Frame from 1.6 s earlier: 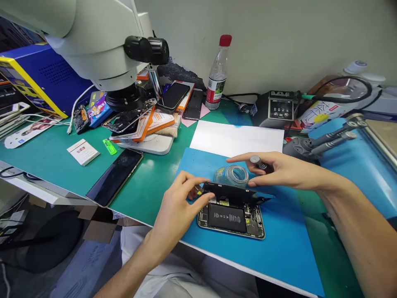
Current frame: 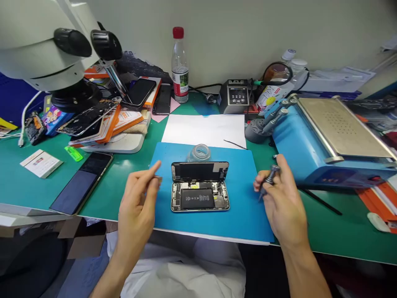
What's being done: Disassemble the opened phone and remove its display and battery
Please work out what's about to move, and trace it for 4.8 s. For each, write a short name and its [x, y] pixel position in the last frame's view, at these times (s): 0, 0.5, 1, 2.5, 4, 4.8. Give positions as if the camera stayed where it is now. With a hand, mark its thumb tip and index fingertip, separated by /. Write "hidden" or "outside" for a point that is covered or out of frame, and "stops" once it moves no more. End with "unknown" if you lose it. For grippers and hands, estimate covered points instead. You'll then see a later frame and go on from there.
grey precision screwdriver: [269, 180] [263, 178] [257, 182] [253, 181] [244, 182] [244, 183]
small silver metal bracket: [158, 176] [189, 181] [218, 186] stops
left hand: [159, 178]/[160, 161] [216, 186]/[213, 174] [220, 187]/[223, 183] [214, 187]/[216, 187] [214, 211]/[219, 190] [214, 213]/[219, 191]
right hand: [266, 178]/[281, 153] [254, 181]/[267, 158] [250, 184]/[259, 160] [245, 183]/[255, 160] [241, 183]/[239, 176] [242, 182]/[238, 178]

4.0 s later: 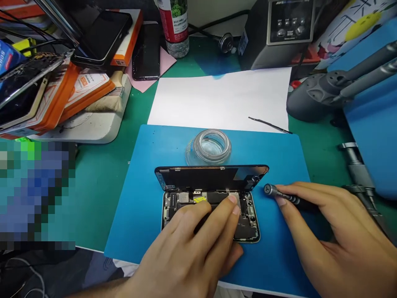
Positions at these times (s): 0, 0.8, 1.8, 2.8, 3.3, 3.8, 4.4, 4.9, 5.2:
grey precision screwdriver: [290, 199] [292, 200] hidden [154, 104] [146, 95] [145, 104] [372, 246] [282, 220] [275, 212]
left hand: [231, 245]/[240, 209] [230, 243]/[240, 210] [238, 252]/[241, 208] [236, 228]/[236, 197] unknown

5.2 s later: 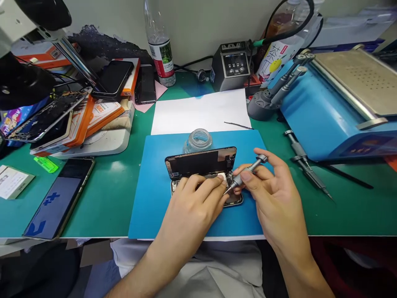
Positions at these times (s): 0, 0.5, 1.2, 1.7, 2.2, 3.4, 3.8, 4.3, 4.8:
grey precision screwdriver: [244, 175] [245, 174] [246, 174] [246, 173] hidden [237, 159] [231, 158] [227, 159] [230, 161]

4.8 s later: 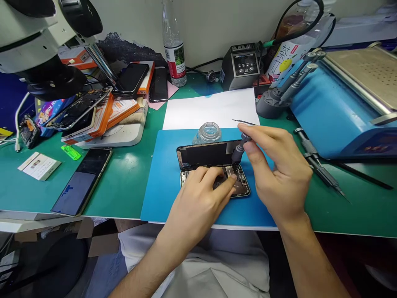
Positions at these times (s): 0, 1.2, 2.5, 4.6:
right hand: [247, 147]/[239, 127] [241, 150]/[240, 129] [238, 153]/[251, 119] unknown

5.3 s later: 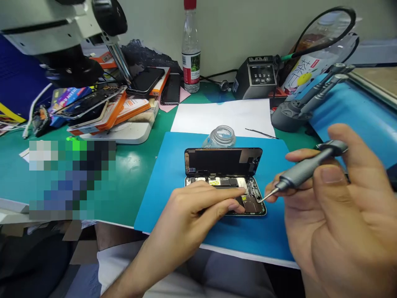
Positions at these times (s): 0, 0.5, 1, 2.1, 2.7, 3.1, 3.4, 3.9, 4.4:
grey precision screwdriver: [302, 172] [285, 182] [280, 179] [281, 179] [280, 179] [282, 179] [282, 179] [282, 179] [310, 150]
left hand: [236, 202]/[250, 189] [241, 206]/[256, 195] [239, 207]/[256, 198] [238, 207]/[259, 196] [239, 210]/[253, 196] [239, 208]/[254, 196] [238, 208]/[253, 196] [240, 213]/[255, 198] [235, 206]/[250, 194]
right hand: [315, 163]/[334, 124] [284, 185]/[331, 143] [286, 180]/[317, 140] [285, 178]/[318, 141] [281, 180]/[316, 140] [283, 181]/[320, 139] [283, 181]/[316, 141] [279, 179]/[312, 141] [289, 161]/[365, 106]

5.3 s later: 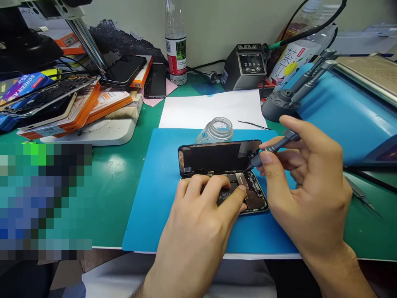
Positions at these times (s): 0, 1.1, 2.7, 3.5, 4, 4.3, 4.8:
grey precision screwdriver: [270, 149] [269, 154] hidden hidden hidden [287, 167] [285, 167]
left hand: [241, 203]/[245, 185] [229, 191]/[250, 197] [229, 199]/[250, 200] [230, 196]/[241, 203] [237, 207]/[255, 187] [243, 210]/[260, 196] [235, 202]/[258, 196]
right hand: [262, 159]/[287, 115] [278, 149]/[276, 120] unknown

